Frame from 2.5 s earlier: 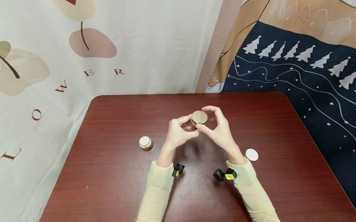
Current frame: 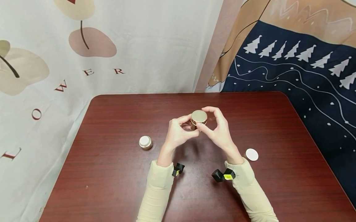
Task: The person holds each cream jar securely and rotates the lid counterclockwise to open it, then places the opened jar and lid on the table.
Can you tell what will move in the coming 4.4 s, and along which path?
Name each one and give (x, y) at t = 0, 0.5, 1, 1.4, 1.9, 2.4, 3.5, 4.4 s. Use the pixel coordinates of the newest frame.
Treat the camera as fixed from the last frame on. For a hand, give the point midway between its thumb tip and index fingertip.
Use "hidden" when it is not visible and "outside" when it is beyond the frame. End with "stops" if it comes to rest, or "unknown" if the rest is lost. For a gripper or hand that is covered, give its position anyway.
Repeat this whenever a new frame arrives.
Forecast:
gold cream jar with white top: (195, 123) (195, 124) (195, 124) (195, 124) (195, 123) (192, 121) (184, 121) (183, 122)
gold jar lid with white lining: (199, 117) (200, 117) (199, 117) (200, 117) (202, 115) (212, 114) (236, 122) (245, 129)
left hand: (193, 124) (194, 124) (193, 124) (193, 124) (192, 124) (186, 123) (179, 122) (179, 124)
right hand: (196, 117) (195, 116) (195, 117) (195, 117) (198, 115) (207, 114) (235, 123) (239, 128)

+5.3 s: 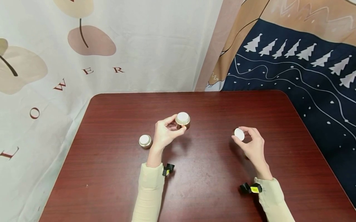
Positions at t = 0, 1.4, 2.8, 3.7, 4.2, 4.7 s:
gold cream jar with white top: (182, 121) (181, 121) (177, 129) (176, 131) (174, 134) (173, 136)
gold jar lid with white lining: (239, 134) (233, 142) stops
left hand: (178, 122) (177, 123) (172, 130) (169, 134) (169, 137) (168, 139)
right hand: (232, 133) (227, 142) stops

